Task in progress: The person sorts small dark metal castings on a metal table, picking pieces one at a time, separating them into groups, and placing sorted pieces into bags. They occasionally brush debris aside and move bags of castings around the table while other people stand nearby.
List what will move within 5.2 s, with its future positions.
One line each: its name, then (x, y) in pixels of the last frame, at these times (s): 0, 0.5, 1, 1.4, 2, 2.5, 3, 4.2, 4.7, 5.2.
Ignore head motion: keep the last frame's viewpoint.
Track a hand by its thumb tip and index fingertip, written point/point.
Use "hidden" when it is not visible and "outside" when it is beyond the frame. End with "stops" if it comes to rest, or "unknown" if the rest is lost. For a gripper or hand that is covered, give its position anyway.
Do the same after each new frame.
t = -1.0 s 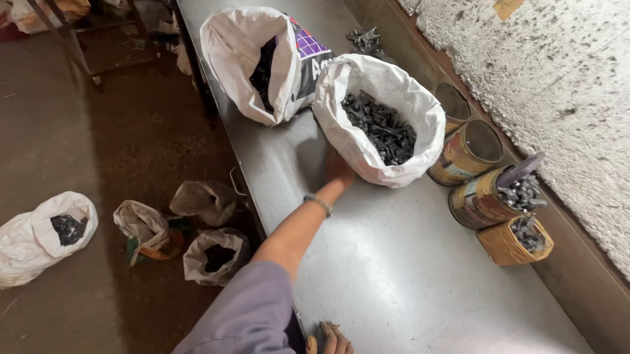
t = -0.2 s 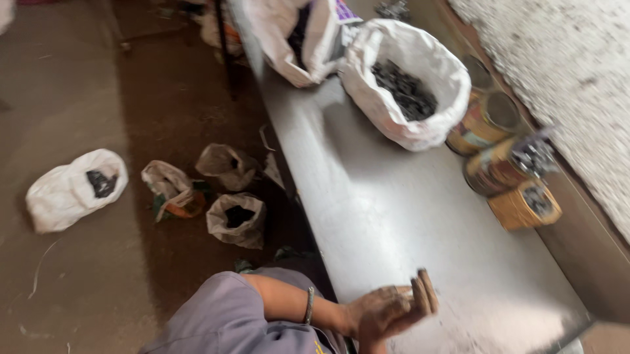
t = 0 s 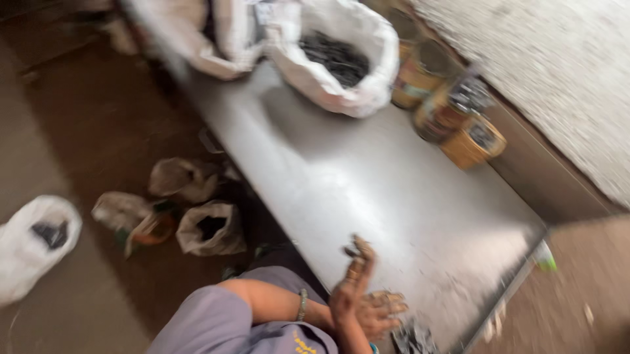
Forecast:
left hand: (405, 328)/(415, 317) outside/(385, 321) (359, 353)/(364, 321) (364, 353)/(357, 328) (362, 349)/(354, 329) (360, 349)/(355, 328) (373, 352)/(361, 330) (328, 240)/(326, 240) (331, 239)/(322, 235) (377, 285)/(372, 275)
right hand: (357, 265)/(355, 249) (321, 247)/(299, 247) (301, 255)/(290, 257) (285, 260)/(282, 260) (295, 253)/(282, 261) (308, 252)/(291, 255) (330, 260)/(306, 263) (352, 240)/(328, 245) (349, 235)/(326, 241) (331, 237)/(310, 242)

